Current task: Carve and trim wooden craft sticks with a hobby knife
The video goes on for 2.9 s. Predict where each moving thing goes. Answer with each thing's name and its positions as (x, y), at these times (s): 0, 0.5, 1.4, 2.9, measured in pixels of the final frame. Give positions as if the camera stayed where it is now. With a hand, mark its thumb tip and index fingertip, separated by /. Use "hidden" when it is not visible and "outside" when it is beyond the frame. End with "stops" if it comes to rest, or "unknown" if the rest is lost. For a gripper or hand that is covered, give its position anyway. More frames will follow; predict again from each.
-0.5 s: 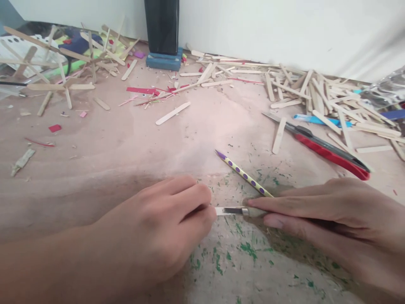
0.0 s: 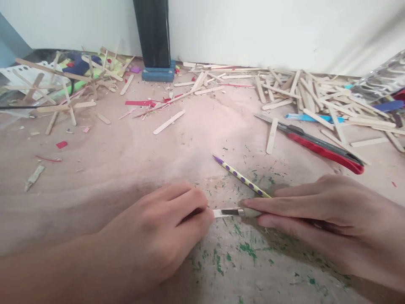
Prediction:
hobby knife: (265, 215) (283, 220) (306, 229) (297, 185)
wooden craft stick with pencil marks: (220, 214) (225, 215) (228, 214) (221, 221)
left hand: (199, 214)/(206, 228) (191, 212)/(220, 227) (192, 211)/(220, 219) (213, 256)/(217, 229)
right hand: (257, 220)/(233, 215) (256, 217)/(243, 227) (264, 217)/(284, 242) (260, 181)/(254, 174)

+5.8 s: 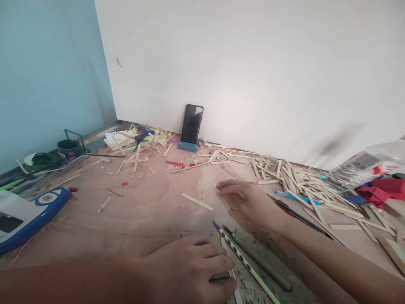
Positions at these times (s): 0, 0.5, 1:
plain wooden craft stick: (231, 203) (222, 196) (222, 196)
left hand: outside/(230, 281) outside/(235, 287) (219, 279)/(224, 274)

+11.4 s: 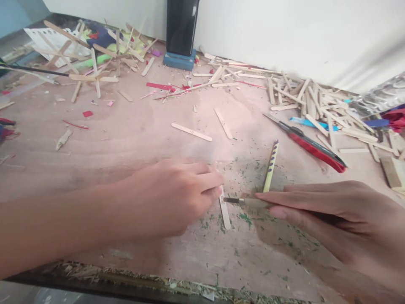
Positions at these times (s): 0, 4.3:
hobby knife: (266, 203) (275, 203)
left hand: (200, 190)/(208, 198) (215, 255)/(217, 256)
right hand: (271, 204)/(248, 201) (276, 218)/(252, 199)

